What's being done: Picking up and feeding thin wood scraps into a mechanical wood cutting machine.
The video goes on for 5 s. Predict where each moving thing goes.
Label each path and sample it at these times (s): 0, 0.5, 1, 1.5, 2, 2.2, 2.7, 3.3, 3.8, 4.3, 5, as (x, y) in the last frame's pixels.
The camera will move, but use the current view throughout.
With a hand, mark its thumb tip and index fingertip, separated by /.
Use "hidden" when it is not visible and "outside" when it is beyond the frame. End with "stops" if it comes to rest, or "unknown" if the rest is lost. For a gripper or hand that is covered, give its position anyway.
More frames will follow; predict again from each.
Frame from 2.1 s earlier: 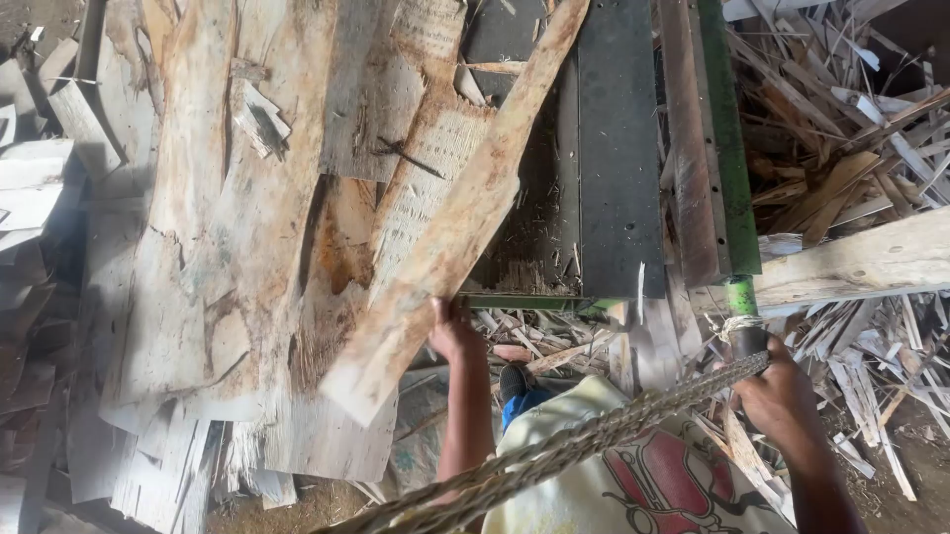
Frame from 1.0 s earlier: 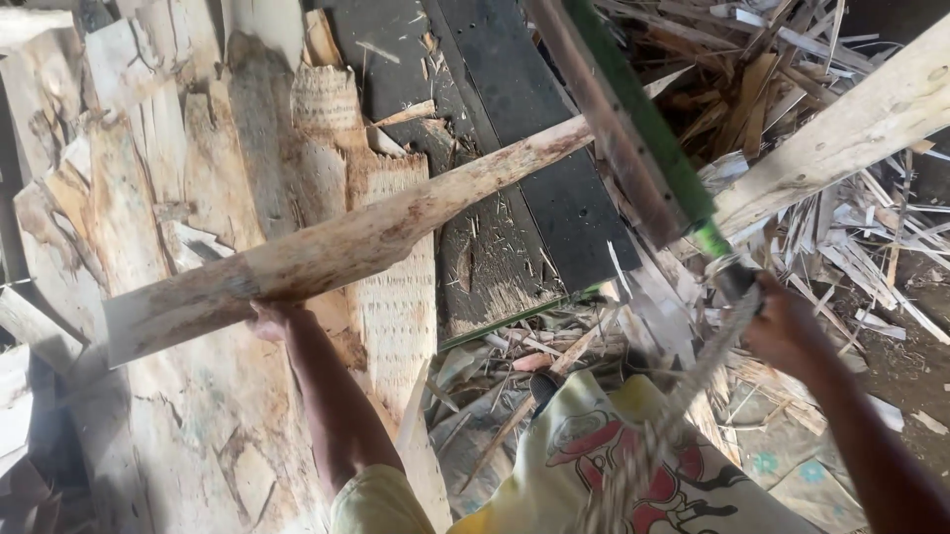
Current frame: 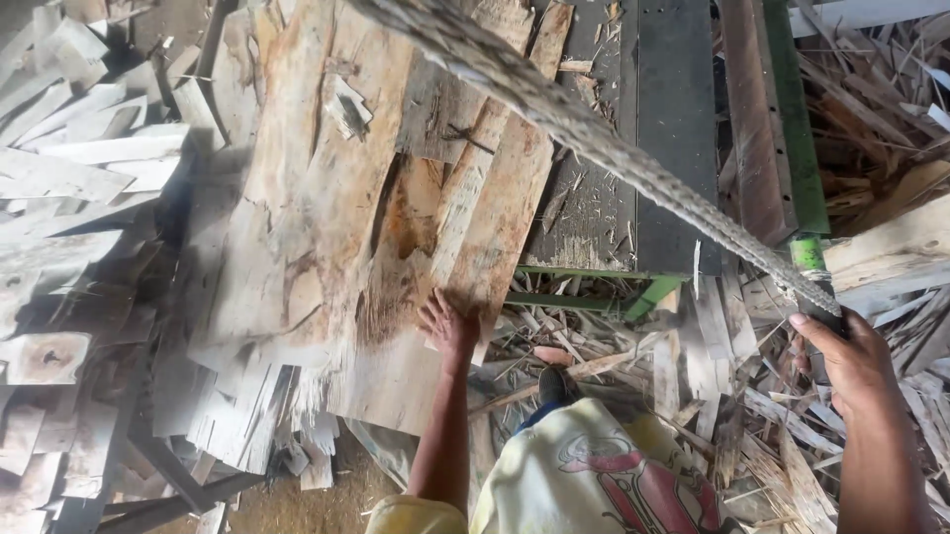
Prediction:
long narrow brown-stained veneer strip: (508, 193) (536, 186) (400, 201) outside (65, 184) (65, 184) (65, 184) (65, 184) (65, 184) hidden hidden
pale veneer sheet with rows of dents: (468, 181) (468, 181) (468, 181) (468, 181) (515, 200) (510, 209) (576, 229) (613, 251) (542, 258) (568, 240) (577, 178)
green cutter blade lever with handle: (775, 126) (784, 133) hidden hidden hidden hidden (782, 180) (782, 180) (782, 180) (788, 151) (798, 147)
left hand: (479, 308)/(434, 288) (495, 318)/(488, 303) (406, 375)/(395, 358) (2, 382)/(15, 365) (408, 381)/(411, 364) (420, 394)/(423, 377) (495, 390)/(493, 364) (561, 337)/(568, 314) (485, 337)/(486, 291) (460, 272)/(470, 238) (503, 145)/(523, 140)
right hand: (798, 319)/(801, 319) (879, 318)/(827, 299) (541, 391)/(535, 381) (451, 367)/(452, 357) (485, 311)/(498, 317) (485, 317)/(496, 315) (577, 375)/(585, 371) (557, 441)/(575, 398) (810, 404)/(775, 373) (790, 367)/(803, 357) (818, 336)/(834, 314)

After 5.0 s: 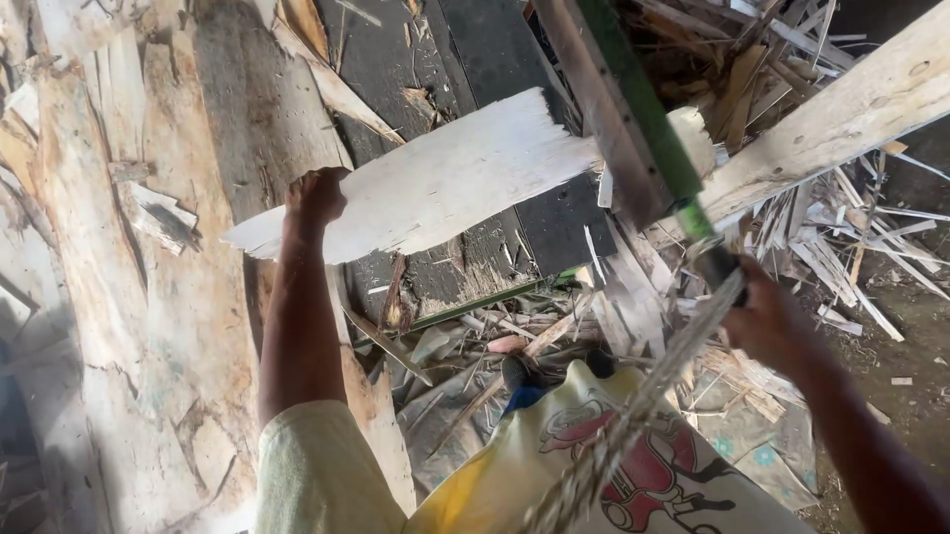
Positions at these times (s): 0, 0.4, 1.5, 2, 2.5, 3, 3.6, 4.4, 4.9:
pale veneer sheet with rows of dents: (430, 181) (415, 194) (518, 169) (533, 144) (537, 147) (503, 184) (540, 166) (542, 163) (506, 178)
green cutter blade lever with handle: (620, 111) (600, 140) (631, 128) (639, 127) (609, 146) (628, 147) (611, 152) (601, 161) (609, 160)
left hand: (327, 191)/(348, 173) (321, 231)/(325, 214) (534, 240)/(522, 231) (538, 205)/(524, 196) (540, 208)/(520, 197) (515, 246)/(504, 232) (551, 219)/(535, 205) (551, 211)/(538, 202) (522, 227)/(505, 215)
right hand: (706, 299)/(712, 264) (662, 319)/(676, 287) (703, 326)/(695, 299) (723, 323)/(715, 276) (669, 328)/(683, 303) (688, 332)/(693, 306) (686, 332)/(690, 293) (650, 324)/(666, 300) (668, 327)/(683, 303)

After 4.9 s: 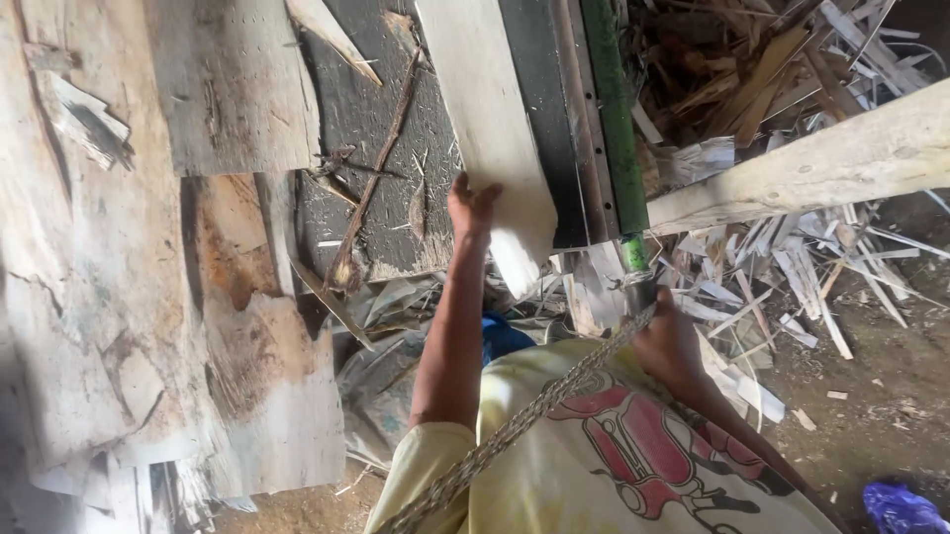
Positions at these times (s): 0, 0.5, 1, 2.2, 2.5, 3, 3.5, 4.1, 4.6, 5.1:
pale veneer sheet with rows of dents: (487, 126) (491, 162) (483, 158) (531, 78) (531, 82) (539, 90) (443, 75) (441, 158) (434, 175) (437, 170)
green cutter blade lever with handle: (601, 126) (624, 115) (621, 105) (604, 84) (619, 87) (600, 101) (616, 95) (618, 108) (617, 107) (606, 117)
left hand: (498, 185)/(483, 168) (501, 245)/(492, 227) (518, 237)/(508, 207) (534, 138)/(517, 129) (532, 129)/(512, 121) (534, 137)/(521, 128) (505, 140)/(479, 125) (471, 166)/(474, 171) (487, 177)/(480, 181) (489, 171)/(485, 176)
right hand: (625, 316)/(646, 295) (688, 330)/(651, 294) (570, 323)/(569, 315) (641, 317)/(650, 275) (653, 307)/(670, 277) (616, 307)/(636, 284) (639, 313)/(658, 286) (641, 318)/(665, 287) (646, 322)/(669, 289) (630, 316)/(644, 293)

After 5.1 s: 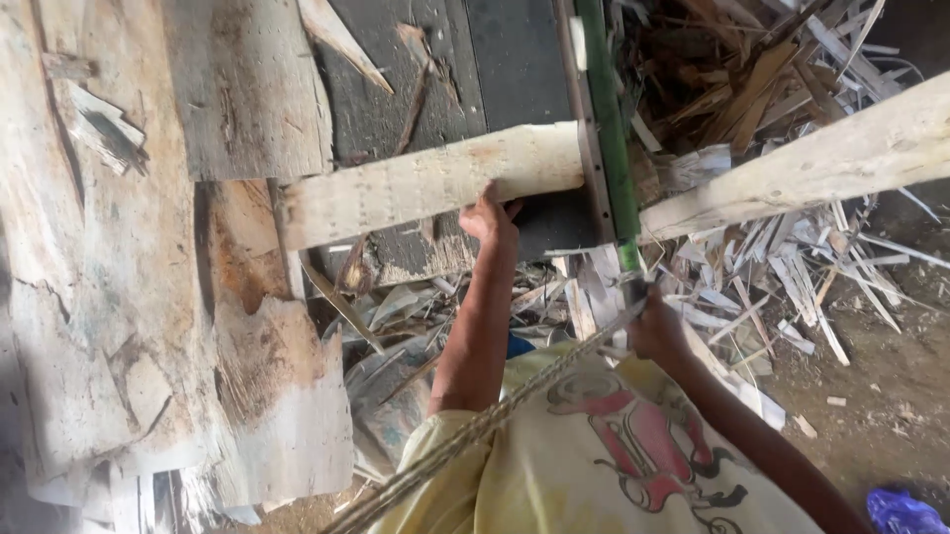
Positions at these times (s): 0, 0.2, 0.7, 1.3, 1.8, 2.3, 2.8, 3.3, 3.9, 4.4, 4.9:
pale veneer sheet with rows of dents: (438, 181) (438, 185) (504, 139) (491, 192) (475, 198) (441, 171) (450, 163) (435, 153) (490, 212) (504, 208) (378, 180)
green cutter blade lever with handle: (601, 126) (604, 120) (620, 112) (616, 115) (613, 125) (627, 130) (612, 132) (609, 124) (610, 118) (623, 96) (623, 96)
left hand: (489, 181)/(484, 186) (482, 182)/(473, 184) (504, 215)/(480, 196) (393, 223)/(409, 202) (454, 244)/(469, 249) (402, 205)/(393, 207) (410, 198)/(393, 207) (409, 182)/(385, 174) (451, 206)/(443, 189) (470, 216)/(472, 192) (389, 215)/(332, 193)
right hand: (632, 319)/(644, 296) (632, 314)/(651, 295) (650, 323)/(664, 299) (646, 329)/(672, 294) (652, 338)/(671, 301) (667, 344)/(684, 307) (638, 331)/(654, 301) (638, 340)/(649, 315) (665, 349)/(673, 310) (601, 177)/(624, 97) (541, 210)/(538, 198)

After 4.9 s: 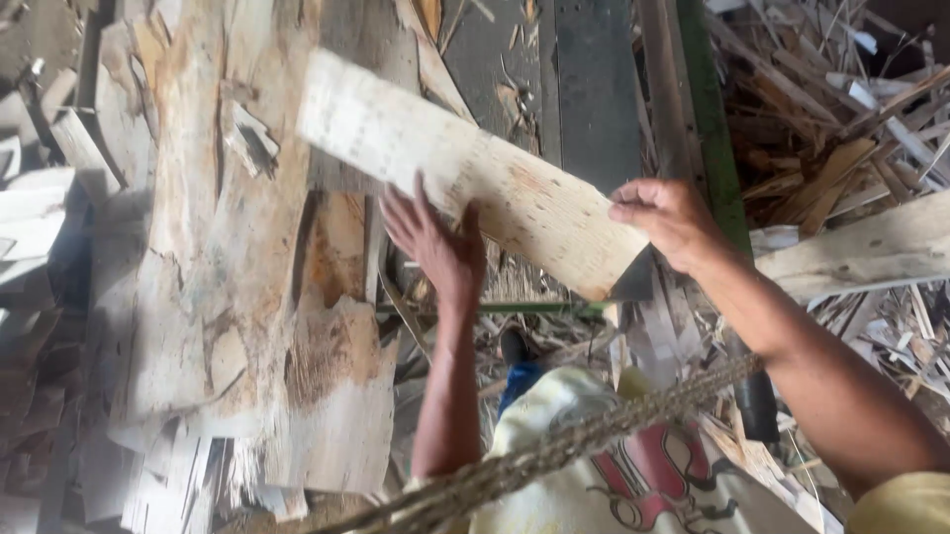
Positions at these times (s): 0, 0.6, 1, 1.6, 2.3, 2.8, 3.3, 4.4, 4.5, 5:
pale veneer sheet with rows of dents: (475, 175) (552, 136) (597, 138) (612, 129) (607, 143) (576, 169) (579, 149) (602, 159) stops
green cutter blade lever with handle: (690, 133) (690, 133) (683, 133) (678, 144) (671, 171) (664, 157) (684, 149) (667, 154) (663, 161) (665, 165)
left hand: (480, 204)/(439, 178) (565, 221)/(558, 203) (601, 214)/(592, 200) (611, 202)/(602, 184) (599, 206)/(588, 182) (555, 243)/(547, 229) (588, 233)/(569, 221) (597, 226)/(572, 193) (598, 225)/(571, 191) (604, 224)/(583, 203)
right hand: (611, 222)/(609, 212) (691, 214)/(675, 199) (727, 357)/(738, 316) (687, 351)/(714, 331) (681, 371)/(701, 353) (679, 372)/(704, 344) (704, 382)/(713, 346) (692, 360)/(707, 330) (687, 362)/(705, 336) (680, 359)/(697, 335)

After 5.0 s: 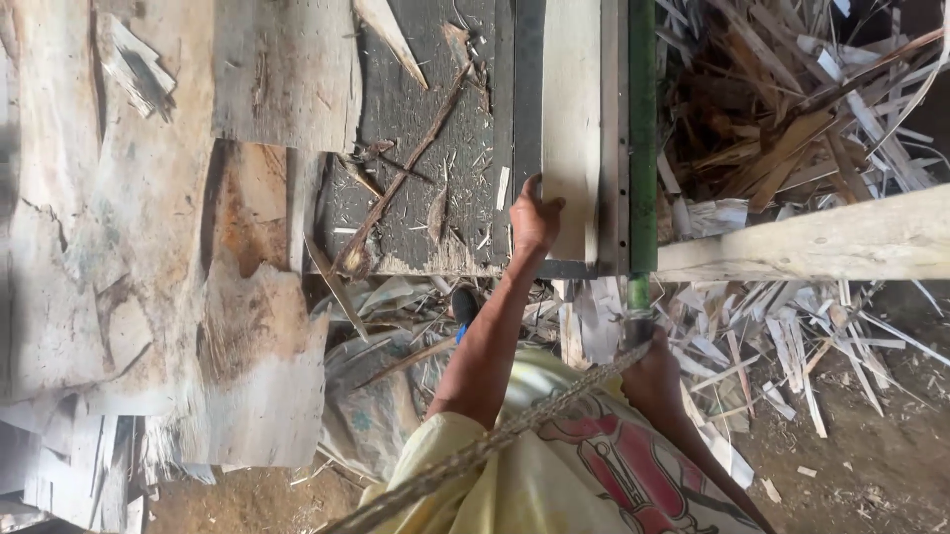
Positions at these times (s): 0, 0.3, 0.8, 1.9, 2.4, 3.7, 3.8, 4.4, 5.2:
pale veneer sheet with rows of dents: (572, 126) (576, 122) (532, 193) hidden hidden hidden hidden hidden hidden
green cutter blade lever with handle: (632, 141) (648, 144) (654, 140) hidden hidden (579, 52) stops
wide grey-brown veneer piece: (287, 67) (287, 67) (287, 67) (287, 67) (287, 67) outside outside (323, 187) (430, 224)
left hand: (562, 197)/(542, 171) (559, 196)/(542, 177) (517, 279)/(502, 257) (10, 310)/outside (218, 356)/(184, 338) (287, 100)/(292, 105) (285, 88)/(284, 98) (399, 287)/(400, 284) (384, 329)/(389, 312)
right hand: (622, 346)/(642, 322) (638, 362)/(654, 335) (646, 356)/(655, 336) (344, 312)/(345, 299) (372, 335)/(379, 315) (416, 357)/(422, 341) (435, 350)/(441, 336) (447, 259)/(423, 273) (493, 324)/(495, 313)

